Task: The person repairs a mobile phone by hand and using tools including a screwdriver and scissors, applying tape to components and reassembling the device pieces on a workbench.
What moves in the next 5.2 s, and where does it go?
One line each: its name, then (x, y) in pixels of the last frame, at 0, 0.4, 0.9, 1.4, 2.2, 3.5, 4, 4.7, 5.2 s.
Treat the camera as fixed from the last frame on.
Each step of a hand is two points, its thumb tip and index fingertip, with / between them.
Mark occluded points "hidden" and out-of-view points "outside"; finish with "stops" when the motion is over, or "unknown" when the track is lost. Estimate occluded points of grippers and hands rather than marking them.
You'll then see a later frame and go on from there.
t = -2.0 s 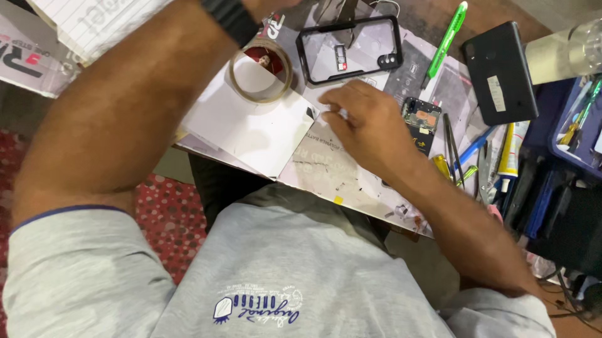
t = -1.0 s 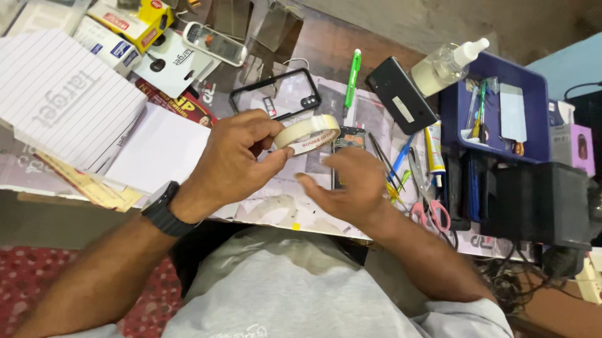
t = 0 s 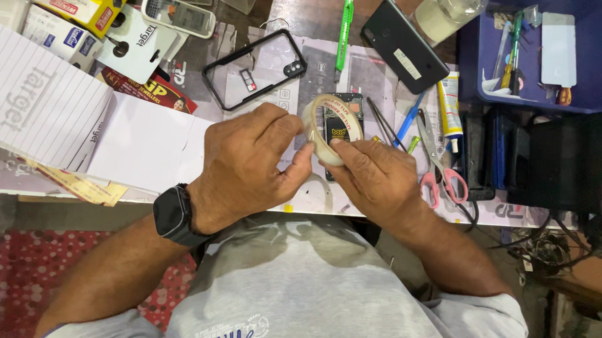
roll of clear tape: (333, 130) (335, 132) (330, 145) (333, 130) (331, 124) (324, 110) (316, 99) (316, 90) (305, 108)
pink-handled scissors: (436, 166) (436, 166) (436, 166) (436, 166) (436, 166) (343, 200) (367, 118) (307, 156) (306, 163)
left hand: (309, 146)/(300, 126) (308, 144)/(304, 136) (300, 124)/(296, 129) (301, 116)/(308, 123) (300, 116)/(305, 130) (288, 99)/(303, 100) (277, 93)/(293, 94) (275, 101)/(282, 106) (263, 114)/(278, 106)
right hand: (325, 163)/(335, 142) (327, 166)/(337, 144) (333, 174)/(338, 153) (409, 144)/(419, 123) (465, 127)/(464, 119) (339, 227)/(342, 188) (356, 131)/(377, 102) (315, 178)/(303, 171) (315, 187)/(302, 181)

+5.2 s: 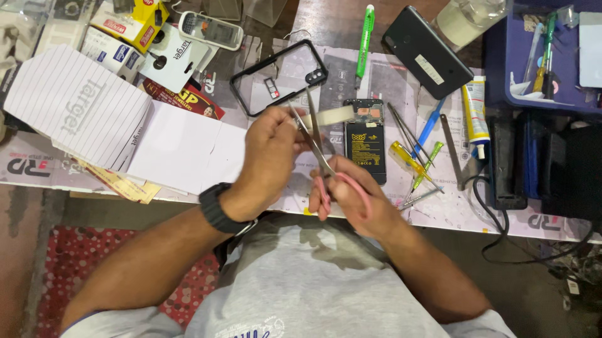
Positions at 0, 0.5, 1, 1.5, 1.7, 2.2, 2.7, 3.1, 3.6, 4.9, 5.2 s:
roll of clear tape: (326, 117) (273, 126) (213, 137) stops
pink-handled scissors: (326, 167) (463, 190) (453, 175) (457, 180) stops
small piece of clear tape: hidden hidden hidden (360, 154) (356, 149) (356, 150) (362, 144) (380, 149) (368, 143) (353, 132) (354, 133)
right hand: (335, 191)/(322, 186) (453, 194)/(477, 197) (452, 189)/(465, 192) (380, 167)/(389, 158) (362, 156)/(367, 144) (361, 155)/(367, 146) (365, 150)/(372, 143) (379, 155)/(393, 143) (368, 147)/(377, 137) (449, 109)/(487, 82) (442, 105)/(473, 78)

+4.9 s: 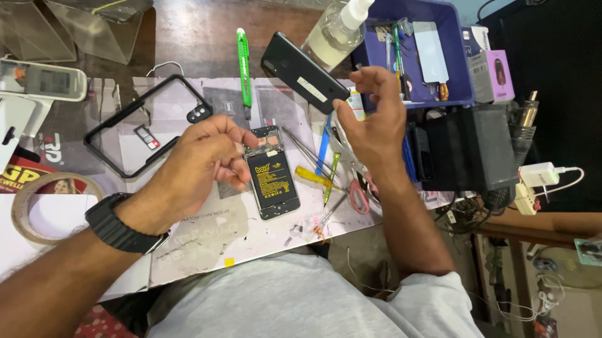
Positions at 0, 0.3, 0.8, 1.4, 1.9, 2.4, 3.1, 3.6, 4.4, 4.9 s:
black phone back cover: (305, 73) (299, 71) (289, 83) (218, 150) (210, 154) (208, 153) (205, 153) (201, 158) (204, 164) (205, 163)
small piece of clear tape: (250, 150) (252, 150) (251, 135) hidden hidden hidden hidden hidden hidden hidden
left hand: (233, 146)/(244, 143) (235, 147)/(244, 144) (238, 135)/(230, 122) (191, 129)/(189, 116) (187, 135)/(189, 117) (191, 142)/(203, 116) (199, 153)/(211, 123) (197, 156)/(210, 126) stops
right hand: (337, 103)/(362, 73) (331, 97)/(351, 67) (330, 113)/(351, 87) (277, 184)/(295, 161) (257, 205)/(269, 184) (268, 175)/(262, 154) (243, 151)/(248, 163) (235, 160)/(240, 169) (237, 156)/(240, 167) (236, 164)/(241, 172)

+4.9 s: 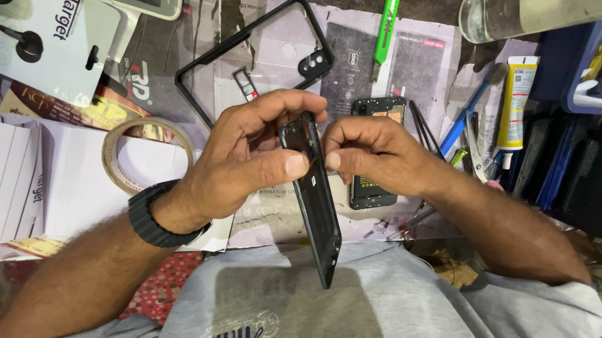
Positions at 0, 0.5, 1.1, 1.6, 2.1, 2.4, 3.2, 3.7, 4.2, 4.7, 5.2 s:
black phone back cover: (313, 197) (313, 198) (311, 198) (311, 196) (310, 197) (310, 196) (308, 196) (305, 187) (313, 191) (308, 192) (308, 190)
left hand: (298, 164)/(320, 107) (301, 169)/(322, 107) (300, 174)/(321, 109) (304, 179)/(318, 115) (308, 182)/(317, 115) (307, 179)/(313, 112) (300, 177)/(309, 110) (278, 174)/(296, 91) (302, 194)/(309, 110) (305, 188)/(312, 113) (293, 183)/(304, 102)
right hand: (331, 160)/(332, 168) (330, 162)/(333, 167) (325, 163)/(330, 167) (325, 160)/(320, 151) (325, 157)/(323, 111) (322, 157)/(322, 106) (322, 160)/(319, 103) (330, 194)/(313, 175) (327, 158)/(322, 158) (319, 156)/(317, 156) (330, 173)/(323, 166)

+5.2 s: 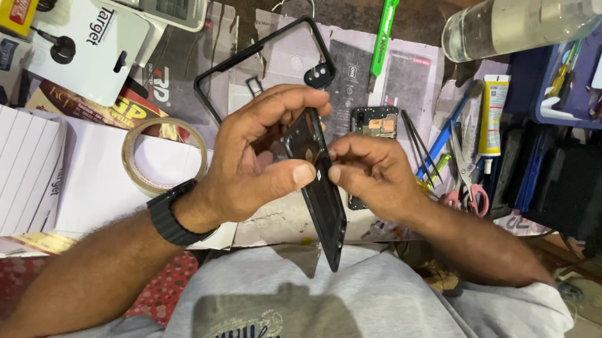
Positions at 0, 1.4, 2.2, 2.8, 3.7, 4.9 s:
dark metal tweezers: (420, 147) (417, 137) (374, 183) stops
left hand: (308, 176)/(316, 104) (316, 166)/(326, 116) (324, 160)/(319, 118) stops
right hand: (335, 173)/(327, 167) (416, 152)/(427, 125) (367, 187)/(376, 176) (361, 187)/(369, 177) stops

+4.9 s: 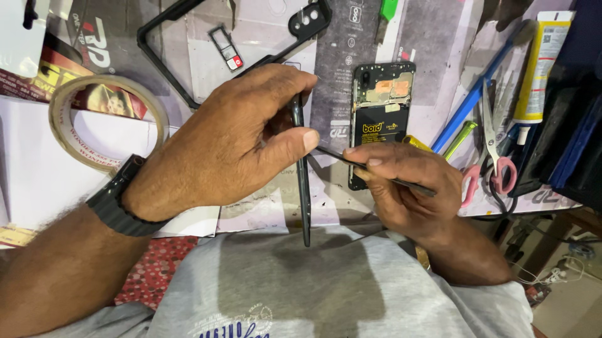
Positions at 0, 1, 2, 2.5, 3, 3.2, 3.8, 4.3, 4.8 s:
pink-handled scissors: (491, 150) (491, 150) (514, 163) (512, 159) (384, 212) (369, 191) (359, 174) (359, 173) (508, 133)
black phone back cover: (302, 169) (312, 172) (307, 163) (307, 174) (301, 196) (303, 198) (316, 196) stops
dark metal tweezers: (374, 171) (387, 173) (453, 74) stops
left hand: (314, 139)/(310, 78) (317, 138)/(324, 80) (298, 129)/(328, 70) (276, 123)/(323, 44) (226, 155)/(312, 21) (229, 166)/(314, 23) (257, 185)/(332, 33) (261, 176)/(330, 32) (253, 179)/(328, 41)
right hand: (363, 171)/(378, 159) (395, 174)/(412, 159) (513, 194)/(532, 183) (505, 191)/(519, 188) (373, 253)/(386, 192) (348, 235)/(367, 181) (358, 204)/(372, 173) (360, 207)/(375, 177) (484, 157)/(516, 150)

